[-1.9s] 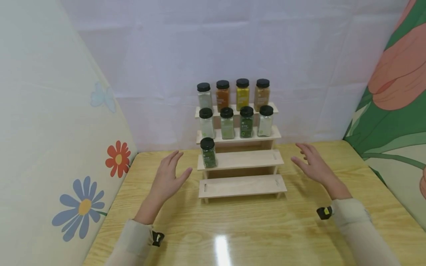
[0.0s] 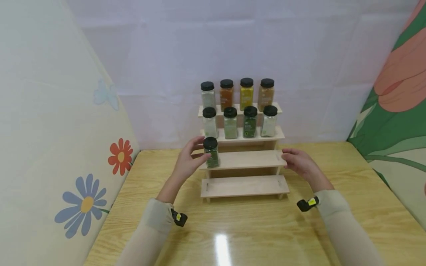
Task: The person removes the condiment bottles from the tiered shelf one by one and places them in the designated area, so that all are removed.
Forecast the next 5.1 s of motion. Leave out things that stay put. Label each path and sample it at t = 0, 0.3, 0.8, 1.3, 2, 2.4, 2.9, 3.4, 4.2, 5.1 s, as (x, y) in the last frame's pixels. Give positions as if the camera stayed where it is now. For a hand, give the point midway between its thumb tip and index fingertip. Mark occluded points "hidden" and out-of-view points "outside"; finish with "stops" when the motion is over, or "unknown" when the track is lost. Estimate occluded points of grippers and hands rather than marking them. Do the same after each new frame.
dark green herb jar with black lid: (212, 152) (212, 153) (211, 152) (198, 150) (186, 152) (188, 154) (190, 159) (191, 161) stops
left hand: (194, 145) (197, 145) (197, 144) (184, 143) (172, 144) (174, 147) (178, 152) (178, 154) (179, 156) (176, 139)

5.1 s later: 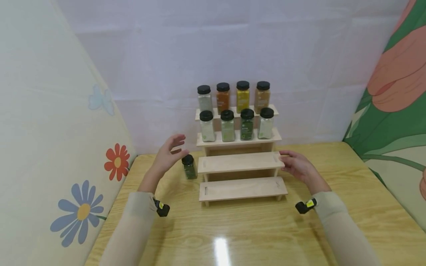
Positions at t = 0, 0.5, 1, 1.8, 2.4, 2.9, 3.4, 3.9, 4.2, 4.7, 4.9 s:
white spice jar with black lid: (208, 126) (208, 126) (208, 126) (207, 126) (208, 126) (200, 129) (188, 135) (177, 140) (173, 143) (167, 149) (166, 151)
left hand: (174, 142) (179, 128) (187, 120) (193, 118) (195, 119) (188, 121) (176, 127) (166, 133) (162, 136) (155, 142) (154, 144)

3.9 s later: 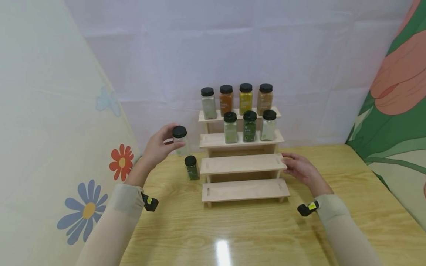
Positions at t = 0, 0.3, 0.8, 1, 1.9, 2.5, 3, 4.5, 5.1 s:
white spice jar with black lid: (181, 140) (177, 144) (170, 149) (170, 152) (172, 163) (175, 167) (175, 170) stops
left hand: (170, 134) (166, 137) (159, 142) (158, 144) (160, 156) (163, 161) (163, 163) (184, 128) (205, 120)

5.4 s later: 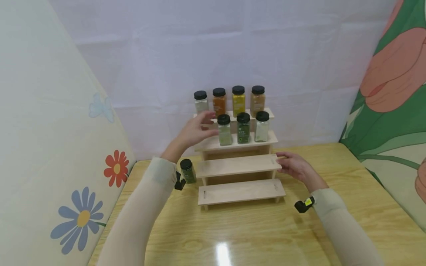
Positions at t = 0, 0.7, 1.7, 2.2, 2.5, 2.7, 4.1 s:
pale green spice jar with black lid: (224, 130) (225, 130) (223, 130) (214, 133) (208, 135) (202, 137) (166, 153)
left hand: (204, 122) (210, 122) (211, 123) (203, 126) (197, 129) (191, 130) (155, 146)

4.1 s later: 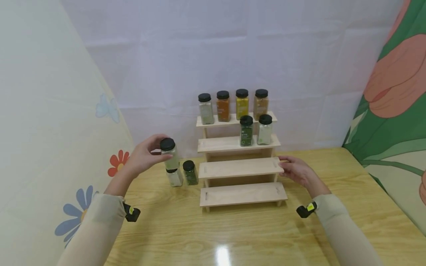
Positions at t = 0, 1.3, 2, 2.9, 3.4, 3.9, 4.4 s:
pale green spice jar with black lid: (170, 154) (153, 164) (154, 169) (157, 174) stops
left hand: (159, 147) (143, 157) (144, 162) (145, 167) (147, 169) (147, 168) (148, 159)

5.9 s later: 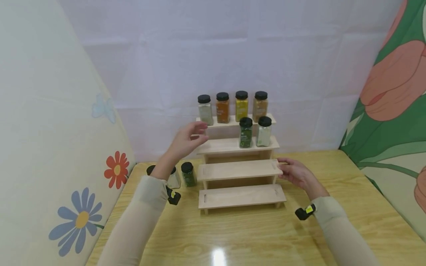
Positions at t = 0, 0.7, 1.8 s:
left hand: (195, 130) (211, 126) (228, 126)

